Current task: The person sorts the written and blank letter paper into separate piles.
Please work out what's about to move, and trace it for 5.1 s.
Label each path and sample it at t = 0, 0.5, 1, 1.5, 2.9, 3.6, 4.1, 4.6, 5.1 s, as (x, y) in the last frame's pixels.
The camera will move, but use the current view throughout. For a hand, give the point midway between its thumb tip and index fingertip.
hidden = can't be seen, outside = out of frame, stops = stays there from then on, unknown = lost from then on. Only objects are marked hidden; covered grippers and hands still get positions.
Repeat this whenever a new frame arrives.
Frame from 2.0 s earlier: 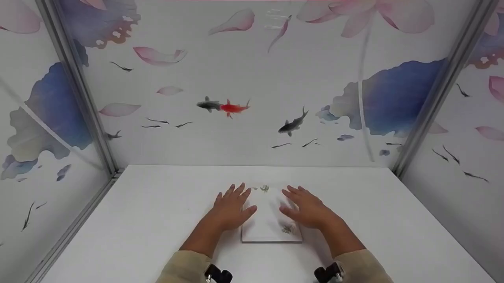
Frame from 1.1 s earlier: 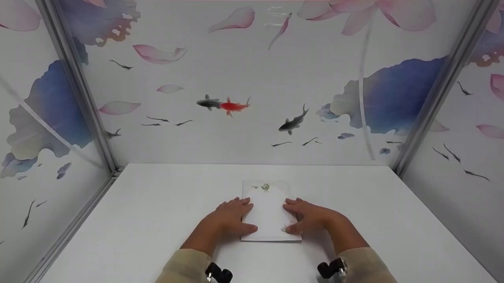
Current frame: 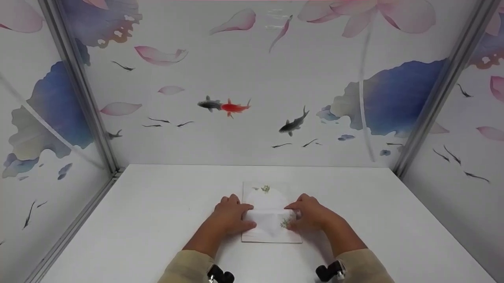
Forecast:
blank floral letter paper: (269, 208) (270, 208) (269, 205) (280, 200) (330, 212) (335, 213) stops
left hand: (258, 216) (258, 212) (248, 200) (259, 196) (304, 210) (308, 214) (295, 201) (264, 193) (247, 191)
right hand: (289, 219) (289, 216) (296, 203) (308, 195) (353, 206) (360, 207) (344, 196) (313, 193) (292, 192)

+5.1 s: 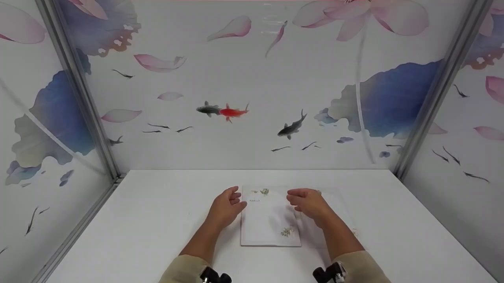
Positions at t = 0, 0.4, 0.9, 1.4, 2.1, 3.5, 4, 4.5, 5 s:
written floral letter paper: (269, 215) (269, 215) (267, 215) (267, 212) (268, 211) (263, 199) (242, 198) (211, 204) (201, 213)
left hand: (247, 194) (258, 208) (260, 222) (259, 220) (259, 219) (242, 197) (219, 195) (188, 200) (180, 205)
right hand: (291, 195) (283, 207) (280, 228) (282, 225) (286, 225) (292, 198) (271, 197) (240, 203) (230, 210)

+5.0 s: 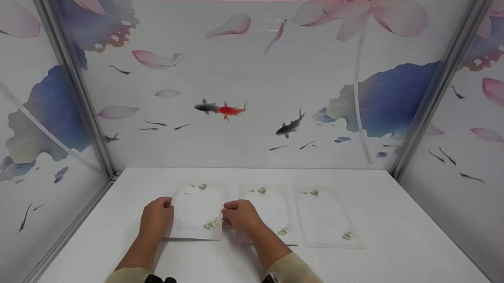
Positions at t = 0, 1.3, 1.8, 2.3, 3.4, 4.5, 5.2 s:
left hand: (176, 203) (221, 192) (250, 190) (257, 202) (257, 219) (258, 211) (246, 202)
right hand: (227, 209) (258, 198) (291, 195) (283, 205) (282, 218) (283, 213) (295, 201)

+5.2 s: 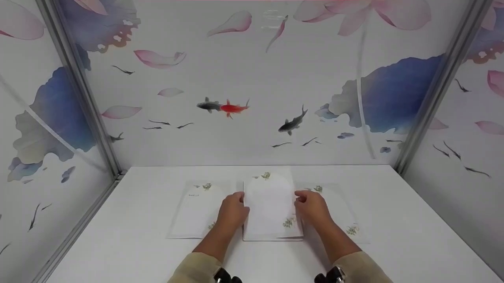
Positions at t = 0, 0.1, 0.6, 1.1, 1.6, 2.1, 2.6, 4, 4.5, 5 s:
blank floral letter paper: (270, 203) (270, 203) (271, 204) (296, 201) (327, 206) (331, 211) stops
left hand: (250, 199) (249, 199) (252, 201) (274, 199) (304, 207) (307, 210) (309, 213) (247, 187) (258, 203) (262, 220)
right hand: (299, 198) (299, 198) (300, 198) (325, 195) (354, 201) (358, 203) (358, 208) (293, 188) (280, 205) (283, 223)

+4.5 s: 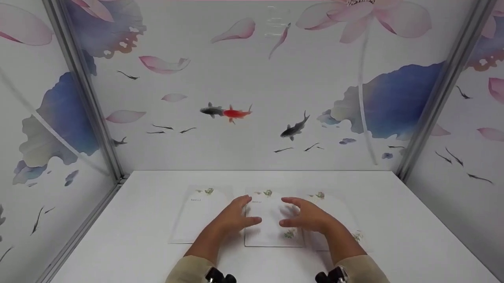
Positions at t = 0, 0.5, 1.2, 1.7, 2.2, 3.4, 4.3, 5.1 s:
written floral letter paper: (272, 216) (271, 216) (272, 212) (273, 212) (274, 210) (270, 197) (226, 202) (210, 215)
left hand: (260, 208) (264, 225) (264, 222) (261, 220) (261, 215) (244, 198) (199, 200) (186, 209)
right hand: (283, 211) (285, 229) (287, 224) (289, 222) (290, 212) (294, 198) (251, 204) (237, 215)

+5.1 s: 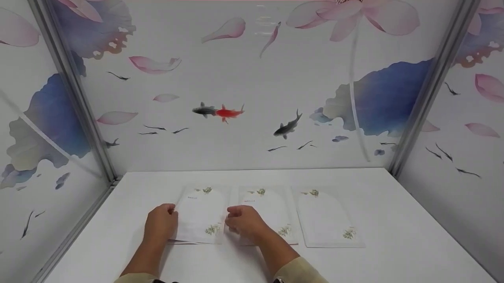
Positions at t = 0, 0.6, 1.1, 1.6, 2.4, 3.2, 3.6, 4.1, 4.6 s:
written floral letter paper: (270, 213) (270, 213) (270, 213) (270, 213) (258, 217) stops
left hand: (180, 209) (194, 196) (229, 193) (249, 194) (260, 223) stops
right hand: (230, 215) (246, 203) (280, 196) (295, 197) (282, 224) stops

